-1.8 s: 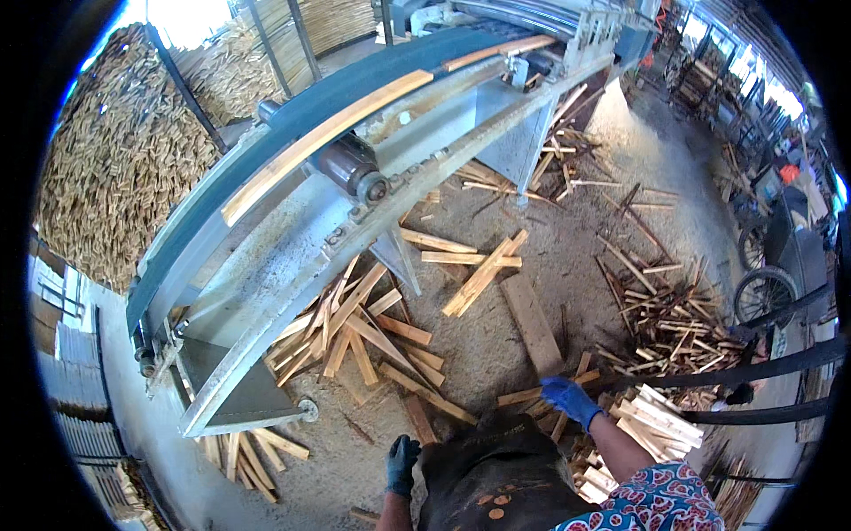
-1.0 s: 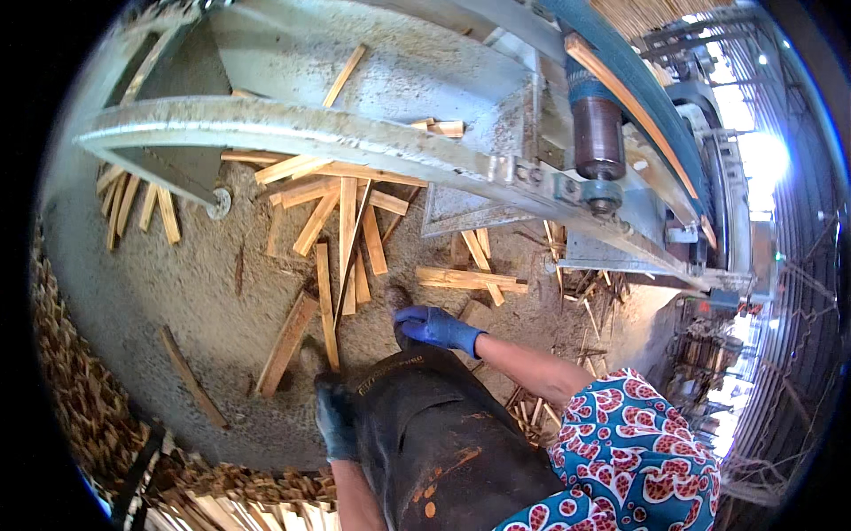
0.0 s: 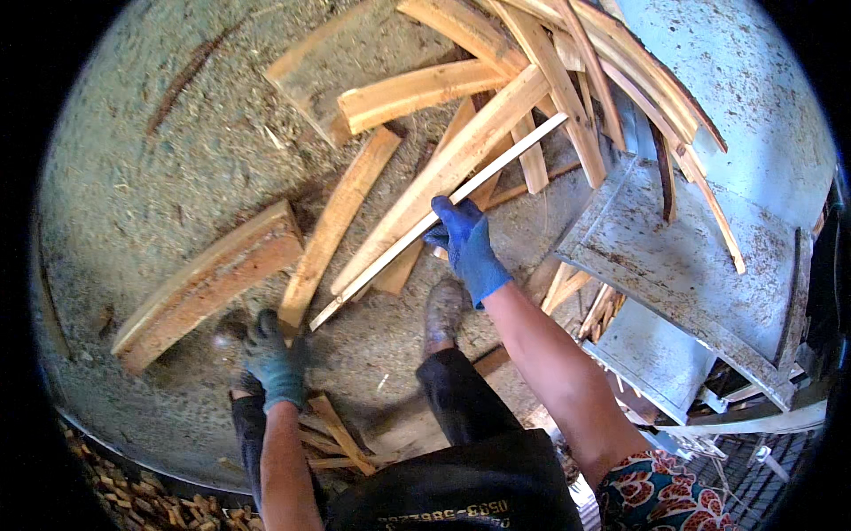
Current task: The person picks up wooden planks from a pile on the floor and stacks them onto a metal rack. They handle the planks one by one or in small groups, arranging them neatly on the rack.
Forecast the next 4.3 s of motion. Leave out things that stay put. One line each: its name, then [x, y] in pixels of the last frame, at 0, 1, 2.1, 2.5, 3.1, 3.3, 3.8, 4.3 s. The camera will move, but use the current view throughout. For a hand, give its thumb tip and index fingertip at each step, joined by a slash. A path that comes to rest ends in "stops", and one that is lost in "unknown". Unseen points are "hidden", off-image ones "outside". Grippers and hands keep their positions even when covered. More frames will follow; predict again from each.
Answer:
long pale plank: [336, 223] [364, 276] [355, 268] [269, 258] [289, 248] [302, 224] [335, 188] [318, 181]
thin pale wood strip: [436, 218] [482, 248] hidden hidden hidden hidden hidden hidden
narrow tapered wood stick: [691, 173] [691, 173] [691, 173] [632, 173] hidden hidden hidden hidden
dark bark-edged strip: hidden hidden [645, 62] [645, 62] [645, 62] [620, 38] [557, 35] [601, 67]
left hand: [298, 341]/[265, 313] [382, 424]/[364, 405] [423, 486]/[407, 465] [395, 477]/[383, 452] [375, 458]/[365, 433] [394, 449]/[382, 424] [414, 396]/[398, 368] [397, 401]/[374, 367]
right hand: [439, 198]/[439, 195] [491, 259]/[488, 256] [619, 335]/[626, 293] [642, 242]/[631, 240] [607, 390]/[605, 362] [649, 101]/[660, 75] [589, 83]/[611, 63] [585, 51]/[573, 53]

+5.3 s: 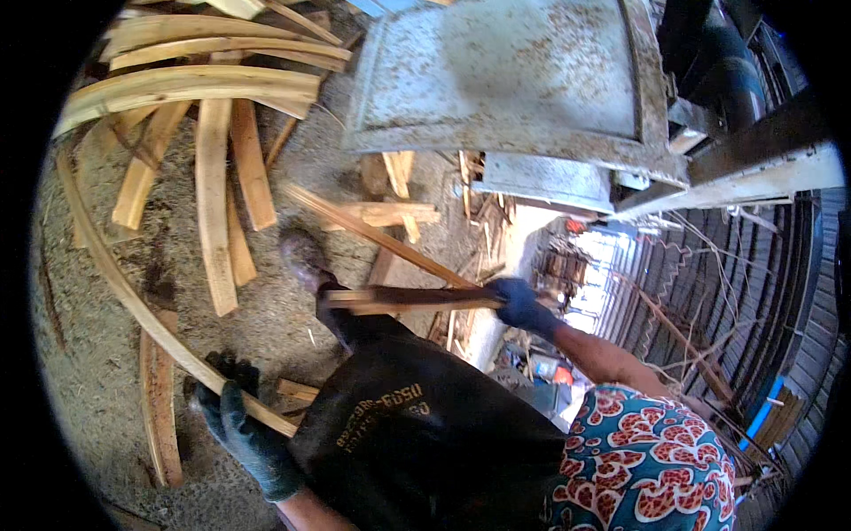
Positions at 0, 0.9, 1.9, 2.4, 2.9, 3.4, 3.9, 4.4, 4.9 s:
long pale plank: [144, 316] [117, 303] [114, 324] [127, 277] [154, 203] [127, 306] [95, 420] [104, 434] [99, 407]
wide yellowish plank: [186, 88] [186, 88] [186, 88] [155, 83] [197, 132] [166, 293] [100, 397] [97, 384] [97, 384]
tan wood slat: hidden [199, 52] [191, 103] [405, 229] [405, 229] [405, 229] [405, 229] [405, 229] hidden
pale rough plank: [213, 199] [213, 199] [213, 199] [213, 199] [213, 199] [215, 229] [372, 177] stops
left hand: [226, 388]/[211, 365] [251, 374]/[237, 363] [236, 369]/[217, 354] [249, 324]/[216, 323] [249, 249]/[216, 249] [306, 409]/[262, 388] [187, 449]/[158, 451] [191, 454]/[157, 451] [198, 440]/[167, 437]
right hand: [489, 310]/[483, 287] [272, 58]/[276, 30] [270, 174]/[275, 154] [273, 114]/[272, 65] [256, 241]/[257, 204] [273, 391]/[253, 340] [194, 415]/[189, 402] [183, 340]/[184, 342] [256, 204]/[254, 181]

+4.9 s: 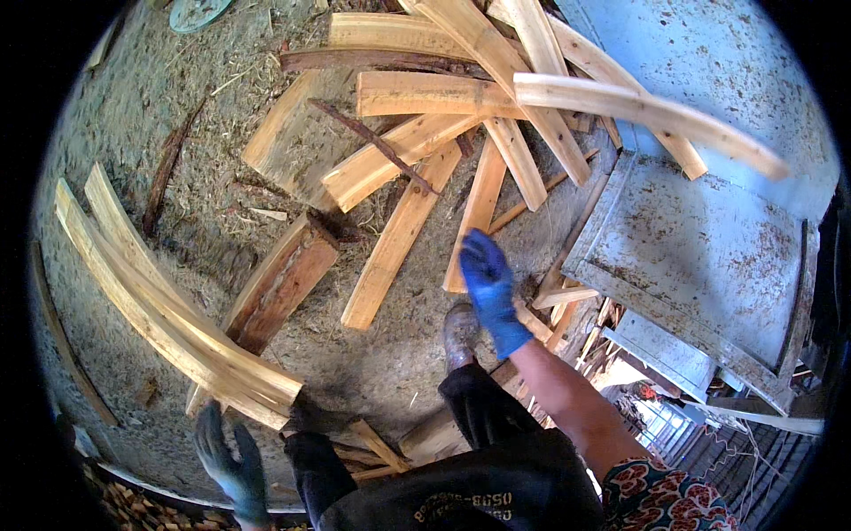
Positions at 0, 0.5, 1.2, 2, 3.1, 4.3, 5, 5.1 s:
flat golden plank: [399, 236] [405, 218] outside [158, 368] hidden hidden hidden hidden
orange-brown plank: [477, 212] [475, 211] [444, 528] [185, 263] [187, 231] stops
pale knotted plank: hidden hidden [589, 259] [504, 191] [148, 409] [157, 368] stops
pale smooth plank: hidden [623, 170] [623, 170] [623, 170] [514, 274] [178, 276] stops
pinkish knotted plank: [632, 93] [632, 93] [632, 93] [632, 93] [632, 93] [577, 71] [587, 107] [600, 104]
left hand: [248, 431]/[212, 406] [370, 306]/[350, 261] outside [338, 414]/[284, 389] [221, 409]/[211, 392] [429, 350]/[409, 326] [434, 354]/[409, 332] [455, 343]/[419, 311]
right hand: [457, 260]/[466, 237] [445, 263]/[461, 248] outside [476, 217]/[493, 199] [580, 288]/[577, 254] [601, 91]/[619, 53] [592, 136]/[583, 119] [604, 165]/[595, 144]

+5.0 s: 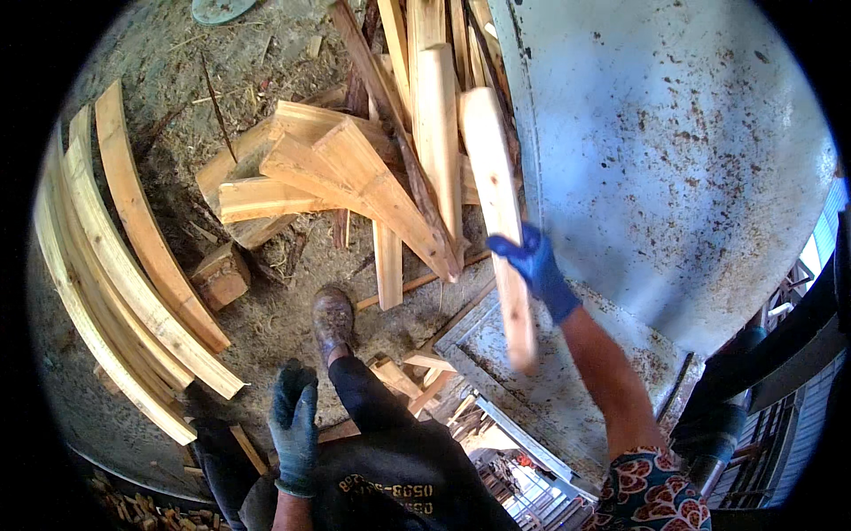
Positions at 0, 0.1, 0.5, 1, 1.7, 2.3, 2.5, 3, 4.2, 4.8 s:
pinkish knotted plank: [501, 219] [509, 224] [187, 332] [134, 314] [134, 314] [134, 314] [134, 314] [134, 314] hidden hidden
bundle of wooden planks: [372, 179] [372, 179] [372, 179] [386, 189] [371, 200] [365, 447] [388, 499] [354, 396] [101, 262] [107, 243]
left hand: [308, 390]/[292, 366] [325, 388]/[303, 353] [242, 356]/[245, 340] [258, 363]/[229, 329] [368, 260]/[363, 251] [420, 517]/[403, 484] outside/[407, 521] [347, 391]/[341, 362] [142, 306]/[78, 302] [138, 308]/[72, 301]
right hand: [495, 245]/[495, 228] [492, 276]/[492, 256] [419, 241]/[429, 193] [429, 240]/[436, 219] [418, 247]/[416, 230] [441, 471]/[426, 431] [459, 500]/[440, 486] [407, 387]/[382, 383] [195, 299]/[204, 250] [224, 296]/[233, 273]

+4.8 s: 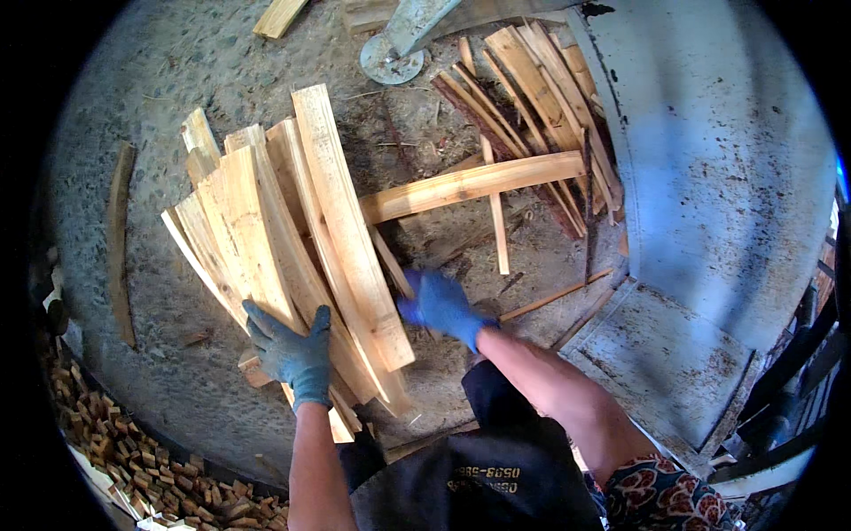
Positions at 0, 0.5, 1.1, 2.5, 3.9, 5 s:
thick golden plank: [472, 183] [472, 183] [485, 213] [364, 231] stops
light wooden plank: hidden hidden hidden [569, 169] [592, 221] [293, 262]
left hand: [323, 311]/[244, 302] [316, 310]/[241, 300] [316, 315]/[242, 305] [289, 309]/[237, 306] [286, 311]/[234, 306] [283, 315]/[235, 310]
right hand: [404, 305]/[409, 288] [582, 487]/[580, 475] [475, 229]/[475, 209] [588, 247]/[587, 239] [593, 265]/[601, 246] [569, 178]/[594, 145]

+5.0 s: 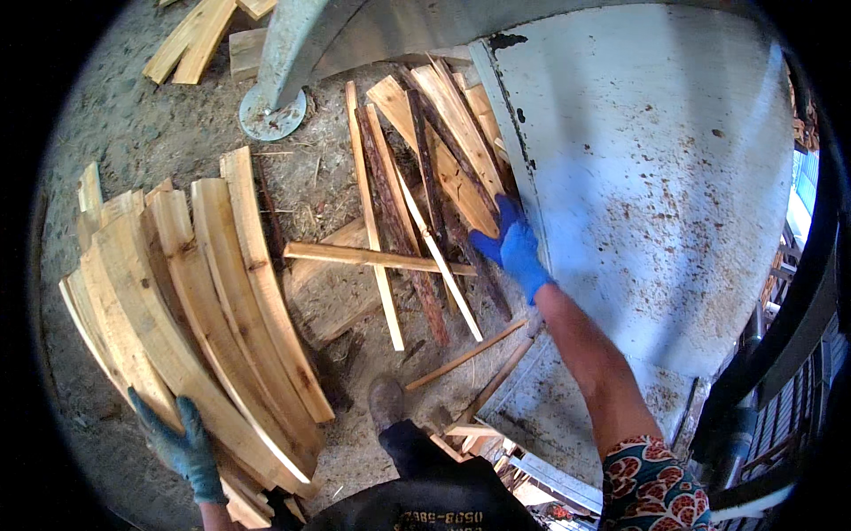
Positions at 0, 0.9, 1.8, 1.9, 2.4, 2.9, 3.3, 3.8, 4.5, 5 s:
bunch of thin bark strips: [410, 226] [410, 226] [410, 226] [432, 250] [348, 284] [362, 280] stops
broad tan plank: hidden hidden [456, 162] [456, 162] [456, 162] [408, 173] hidden hidden hidden hidden
pale narrow plank: hidden hidden hidden hidden [479, 161] [479, 161] [479, 171] [494, 196] stops
broad pinkish plank: hidden hidden hidden hidden hidden hidden hidden [598, 270] [603, 295] [169, 423]
long tan plank: hidden hidden hidden hidden hidden hidden hidden [520, 336] [520, 336] [489, 295]
right hand: [474, 234]/[503, 196] [451, 253]/[469, 234] [470, 272]/[472, 258] [457, 258]/[463, 245] [362, 331]/[361, 303] [426, 263]/[449, 236] [484, 226]/[515, 206] [435, 369]/[444, 329] [561, 290]/[566, 268] [494, 316]/[496, 290]

